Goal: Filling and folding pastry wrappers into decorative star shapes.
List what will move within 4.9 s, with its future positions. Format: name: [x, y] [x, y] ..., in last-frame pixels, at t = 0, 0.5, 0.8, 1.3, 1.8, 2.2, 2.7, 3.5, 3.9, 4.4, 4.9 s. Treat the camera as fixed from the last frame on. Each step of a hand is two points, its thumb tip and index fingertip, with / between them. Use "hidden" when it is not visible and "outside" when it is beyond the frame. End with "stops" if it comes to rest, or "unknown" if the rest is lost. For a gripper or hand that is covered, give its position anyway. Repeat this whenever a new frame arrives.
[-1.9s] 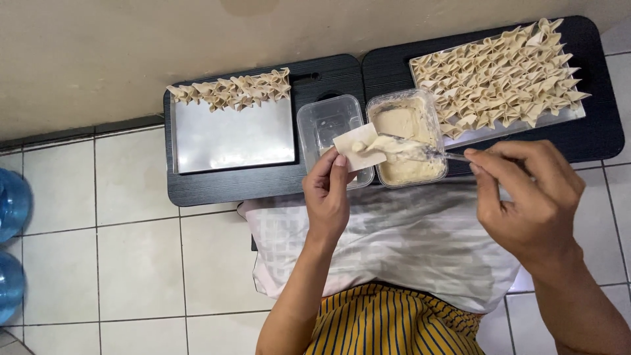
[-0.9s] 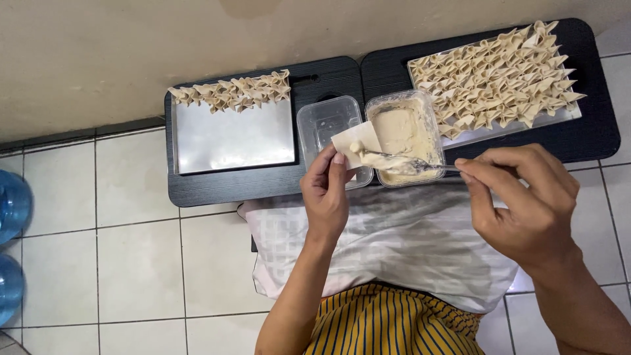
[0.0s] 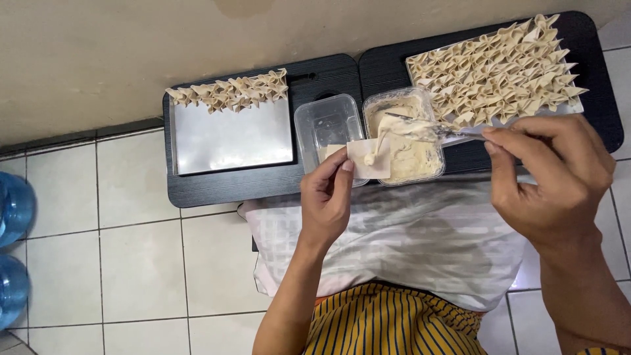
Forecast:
square pastry wrapper: [369, 159] [371, 158] [370, 158] [376, 161] [371, 159] [362, 149] [362, 152] [357, 169] [375, 184] [379, 184] [397, 178]
metal fork: [454, 131] [454, 132] [442, 143] [443, 126] [466, 124] [465, 131] [466, 129] [434, 156] hidden hidden hidden
left hand: [348, 163]/[363, 148] [351, 161]/[365, 146] [349, 162]/[359, 144] [357, 164]/[366, 144] [351, 162]/[359, 143] [343, 156]/[348, 138] [341, 158]/[348, 141] [335, 163]/[347, 148] [352, 172]/[369, 163] [368, 191]/[381, 165] [398, 198]/[387, 134]
right hand: [496, 131]/[487, 130] [495, 125]/[486, 130] [480, 132]/[471, 139] [479, 120]/[474, 124] [509, 114]/[501, 119] [512, 119]/[505, 124] [513, 117]/[509, 122] [456, 161]/[450, 156] [403, 199]/[400, 192] [396, 190]/[398, 188] [415, 179]/[419, 180]

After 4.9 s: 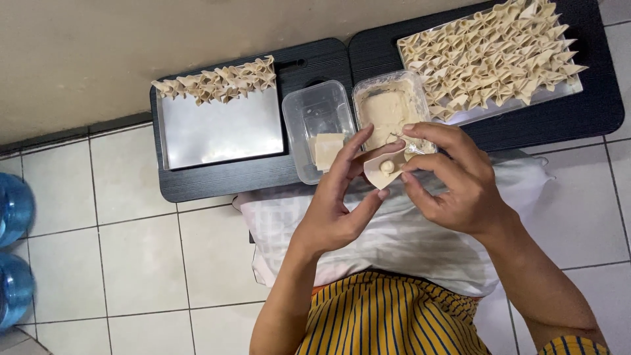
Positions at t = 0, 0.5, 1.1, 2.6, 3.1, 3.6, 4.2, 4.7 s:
square pastry wrapper: [385, 169] [392, 170] [393, 171] [392, 169] [398, 171] [408, 172] [409, 174] [410, 185]
left hand: [386, 190]/[373, 123] [393, 184]/[388, 135] [394, 184]/[393, 135] [392, 176]/[387, 143] [398, 176]/[393, 144] [394, 176]/[393, 146] [390, 184]/[388, 162] [404, 188]/[390, 188]
right hand: [404, 169]/[408, 170] [410, 168]/[412, 171] [411, 167]/[411, 168] [410, 166]/[413, 169] [410, 164]/[415, 161] [420, 162]/[422, 158] [423, 165]/[431, 153] [419, 176]/[428, 165]

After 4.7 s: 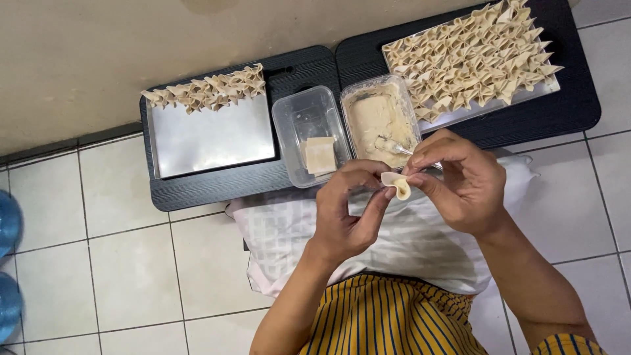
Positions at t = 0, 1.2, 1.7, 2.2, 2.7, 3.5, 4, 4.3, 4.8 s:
square pastry wrapper: [397, 183] [391, 176] [386, 169] [380, 165] [378, 162] [375, 164] [377, 166] [378, 166] [380, 175]
left hand: [391, 186]/[378, 187] [390, 187]/[391, 180] [371, 176]/[373, 172] [365, 172]/[367, 171] [368, 170]/[368, 167] [366, 170]/[367, 169] [369, 173]/[368, 169] [366, 176]/[366, 173] [367, 183]/[367, 182]
right hand: [406, 175]/[414, 164] [401, 166]/[407, 164] [393, 179]/[411, 172] [395, 174]/[411, 162] [394, 170]/[402, 164] [388, 173]/[385, 172] [393, 169]/[395, 168] [394, 170]/[398, 155] [398, 183]/[395, 158]

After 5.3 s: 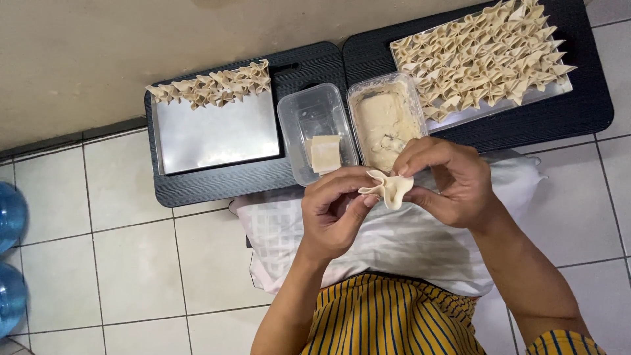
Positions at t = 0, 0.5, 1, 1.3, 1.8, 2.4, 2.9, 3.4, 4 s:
square pastry wrapper: [387, 187] [383, 191] [381, 194] [380, 196] [378, 198] [382, 196] [370, 189] [349, 172] [319, 168]
left hand: [377, 193]/[377, 188] [375, 196]/[377, 187] [376, 198]/[374, 187] [377, 200]/[371, 191] [377, 200]/[372, 191] [379, 198]/[374, 191] [363, 189]/[363, 183] [329, 175]/[333, 157] [315, 174]/[310, 164]
right hand: [395, 194]/[401, 174] [385, 199]/[398, 174] [383, 193]/[397, 173] [379, 192]/[395, 177] [382, 192]/[390, 182] [380, 191]/[394, 179] [373, 193]/[379, 175] [360, 160]/[355, 161] [333, 158]/[328, 156]

